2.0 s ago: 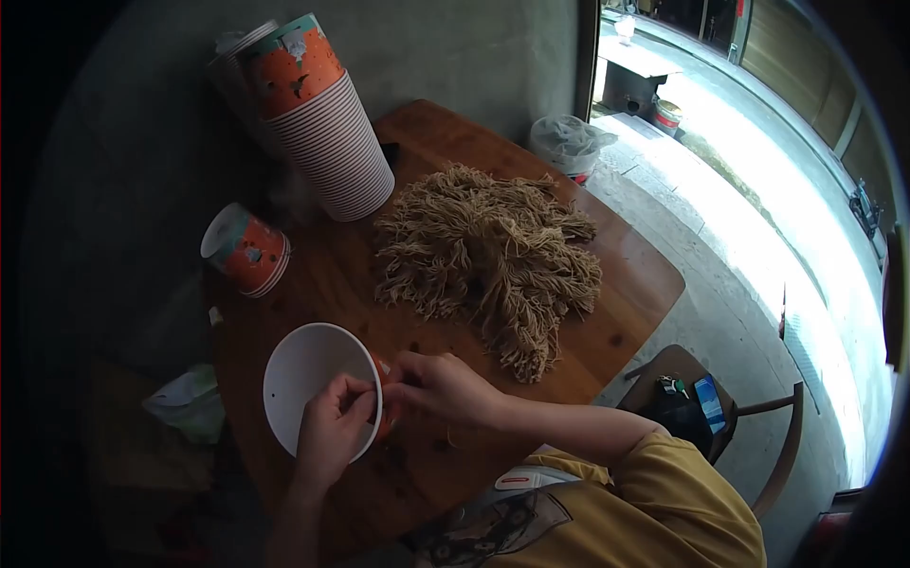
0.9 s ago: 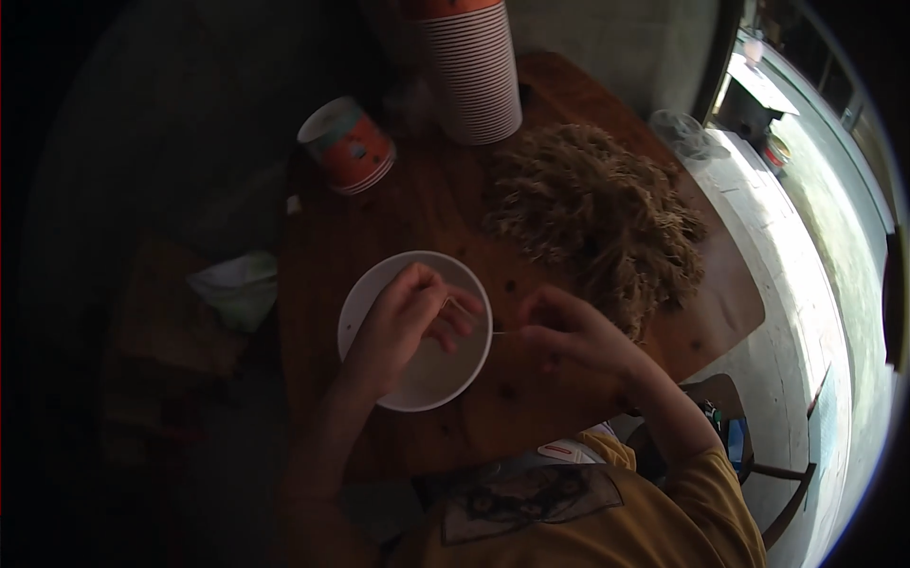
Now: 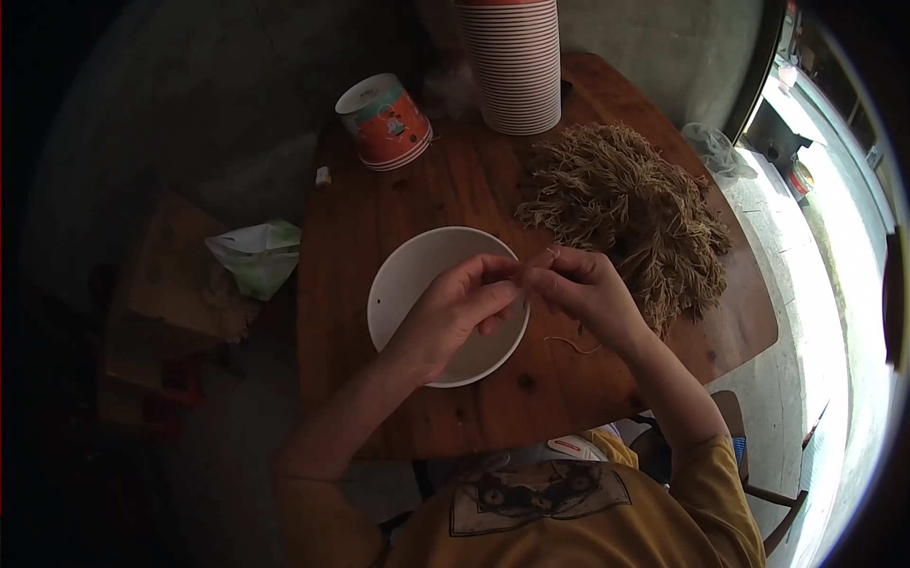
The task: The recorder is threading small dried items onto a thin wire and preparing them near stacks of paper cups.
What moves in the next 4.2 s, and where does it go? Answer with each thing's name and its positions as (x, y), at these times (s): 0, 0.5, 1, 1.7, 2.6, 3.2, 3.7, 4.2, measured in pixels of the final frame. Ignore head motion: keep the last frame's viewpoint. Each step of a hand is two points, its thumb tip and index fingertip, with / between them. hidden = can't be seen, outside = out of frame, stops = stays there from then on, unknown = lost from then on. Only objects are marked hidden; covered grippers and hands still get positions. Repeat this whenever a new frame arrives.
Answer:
single piece of tan twine: (535, 284) (529, 278) (539, 265) (550, 285) (539, 271) (541, 281) stops
left hand: (509, 286)/(518, 274) (521, 293)/(522, 292) (531, 275)/(531, 274) (536, 282)/(546, 282) (531, 278)/(539, 268) (540, 292)/(539, 276) (537, 293)/(534, 267) (523, 295)/(535, 265)
right hand: (529, 277)/(523, 287) (551, 233)/(510, 235) (546, 280)/(531, 249) (545, 229)/(545, 224) (546, 315)/(546, 300) (568, 280)/(554, 244) (567, 299)/(564, 280) (548, 295)/(560, 289)

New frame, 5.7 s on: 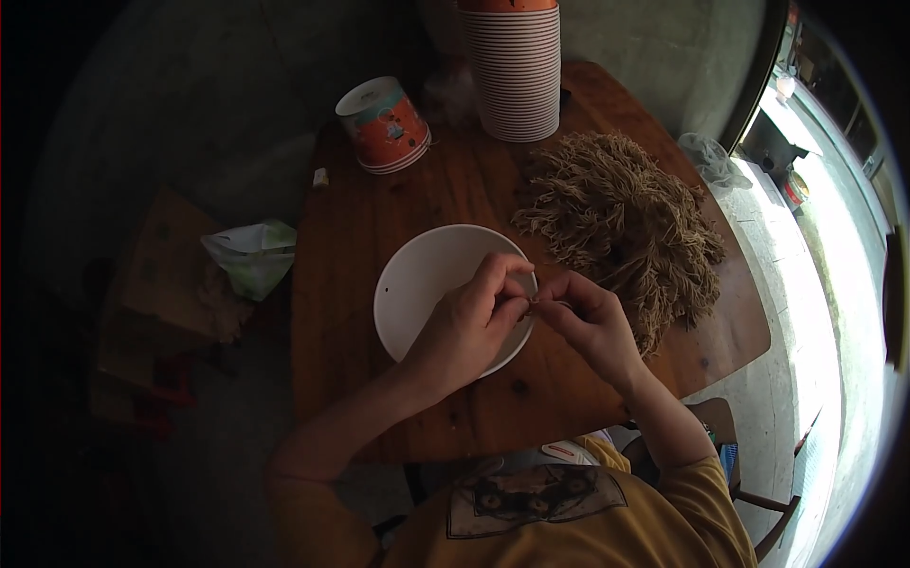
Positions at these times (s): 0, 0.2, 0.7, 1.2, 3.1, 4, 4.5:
left hand: (521, 307)/(523, 274) (522, 303)/(519, 283) (528, 320)/(519, 308) (518, 307)/(516, 299) (535, 317)/(530, 313) stops
right hand: (544, 304)/(543, 302) (548, 303)/(540, 308) (547, 303)/(540, 305) (549, 305)/(540, 308) (555, 311)/(561, 292) (554, 303)/(552, 297) (552, 308)/(550, 301)

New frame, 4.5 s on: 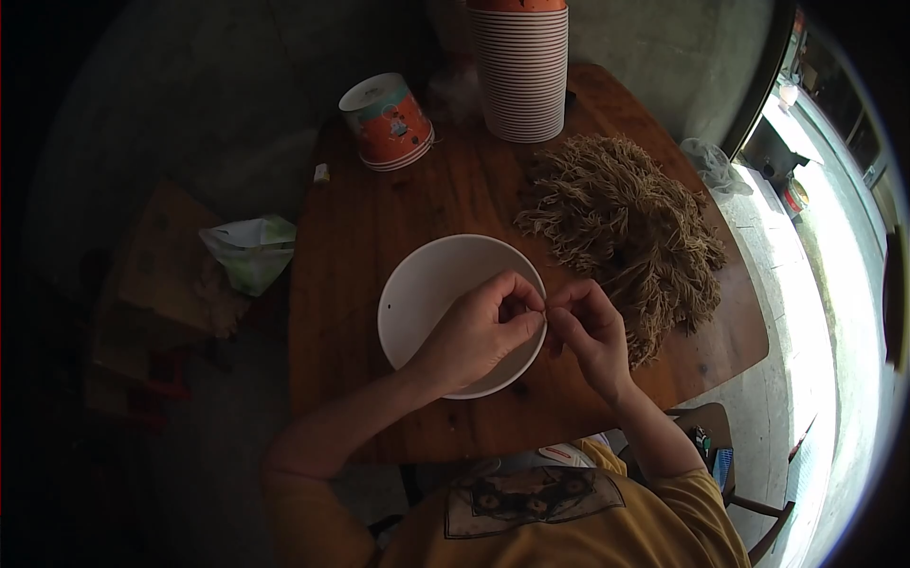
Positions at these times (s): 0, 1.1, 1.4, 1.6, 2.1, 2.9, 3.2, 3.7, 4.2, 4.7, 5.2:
single piece of tan twine: (546, 312) (543, 314) (546, 312) (547, 313) (548, 312) (554, 312) (555, 314) (559, 300) (559, 298) (559, 300) (558, 308)
left hand: (540, 318)/(537, 310) (537, 322)/(533, 309) (541, 318)/(535, 306) (544, 319)/(538, 309) (539, 313)/(539, 307) (537, 311)/(543, 301) (540, 312)/(538, 301) (556, 311)/(556, 299) (557, 306)/(561, 297) stops

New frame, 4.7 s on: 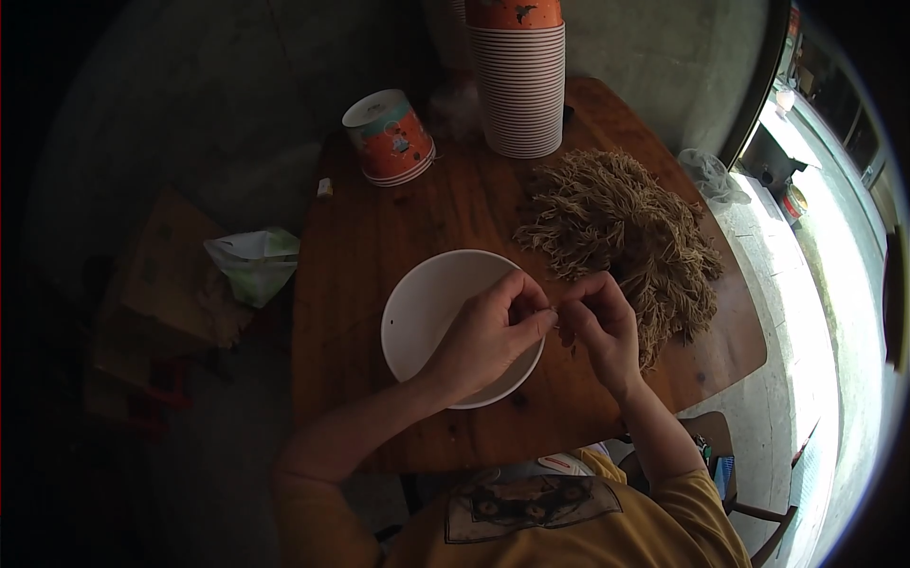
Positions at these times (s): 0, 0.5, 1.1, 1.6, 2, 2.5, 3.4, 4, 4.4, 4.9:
orange paper bucket with white interior: (462, 329) (457, 326) (463, 331) (462, 332) (462, 331) (462, 332) (464, 333) (425, 318) (416, 320) (403, 315)
single piece of tan twine: (556, 312) (555, 321) (544, 319) (546, 317) (545, 318) (546, 320) (549, 321) (522, 346) (486, 349) (488, 357)
left hand: (551, 317)/(545, 310) (548, 316)/(552, 310) (541, 307)/(536, 303) (541, 306)/(536, 305) (541, 308)/(536, 306) (537, 311)/(534, 311) (542, 334)/(529, 315) (460, 395)/(455, 381) (483, 372)/(485, 349) (463, 370)/(472, 348)
right hand: (568, 306)/(568, 299) (569, 306)/(569, 298) (550, 324)/(552, 296) (553, 319)/(556, 308) (554, 320)/(557, 308) (557, 322)/(564, 311) (565, 324)/(568, 316) (585, 291)/(571, 274) (495, 338)/(481, 313) (559, 282)/(545, 262)

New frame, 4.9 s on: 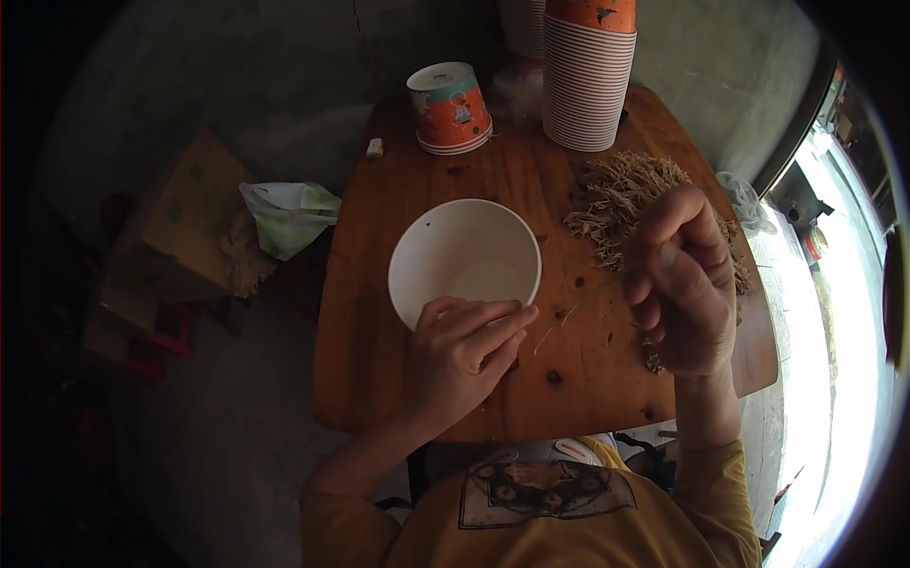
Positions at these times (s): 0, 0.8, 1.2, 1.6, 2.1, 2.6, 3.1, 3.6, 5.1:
orange paper bucket with white interior: (465, 273) (485, 274) (479, 250) (483, 245) (466, 253) (462, 250) (471, 241) (477, 253) (489, 253)
single piece of tan twine: (560, 318) (597, 334) (552, 250) (582, 252) (537, 267) (550, 251) (522, 242) (518, 230) (526, 238)
left hand: (516, 336)/(531, 313) (515, 345)/(517, 337) (419, 287)/(420, 284) (504, 298)/(515, 267) (409, 295)/(435, 276) (497, 312)/(509, 285) (489, 301)/(505, 277) (491, 283)/(506, 251) (528, 296)/(541, 245)
right hand: (655, 245)/(644, 227) (691, 296)/(680, 284) (704, 221)/(680, 203) (668, 243)/(658, 207) (646, 224)/(633, 219) (639, 208)/(631, 203) (586, 270)/(583, 266) (560, 290)/(565, 281) (565, 278)/(578, 279)

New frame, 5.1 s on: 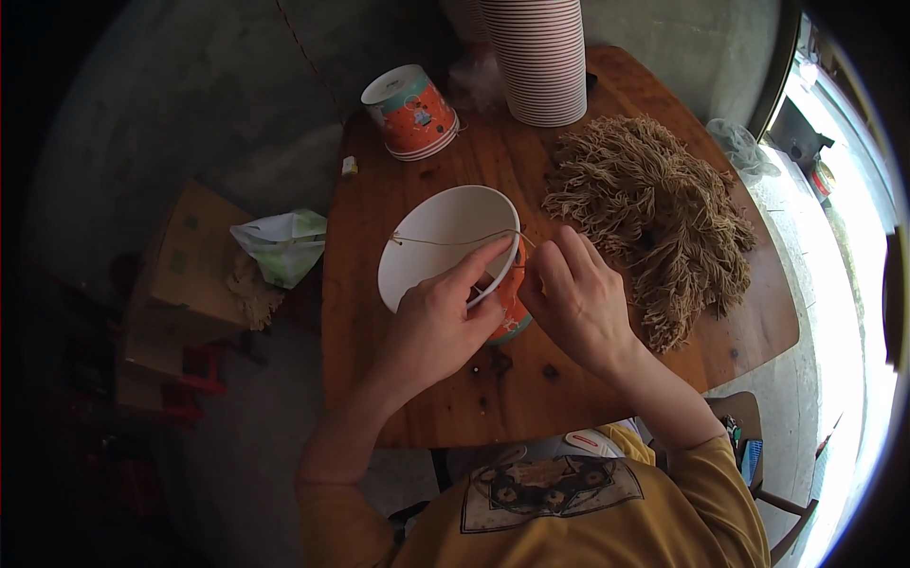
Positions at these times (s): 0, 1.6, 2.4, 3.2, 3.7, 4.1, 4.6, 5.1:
orange paper bucket with white interior: (455, 260) (478, 282) (487, 285) stops
single piece of tan twine: (486, 239) (447, 274) (535, 245) (450, 286) (455, 280) (452, 280) (460, 279) (465, 280)
left hand: (498, 298)/(503, 243) (531, 256)/(537, 259) (557, 278)/(568, 280) (572, 272)/(573, 279) (562, 270)/(567, 266) (554, 274)/(562, 261) (559, 291)/(565, 266) (564, 290)/(568, 259)
right hand: (537, 271)/(547, 272) (565, 256)/(561, 243) (582, 263)/(543, 251) (594, 259)/(578, 243) (581, 292)/(592, 282) (569, 305)/(574, 292) (578, 289)/(580, 273) (577, 291)/(584, 280)

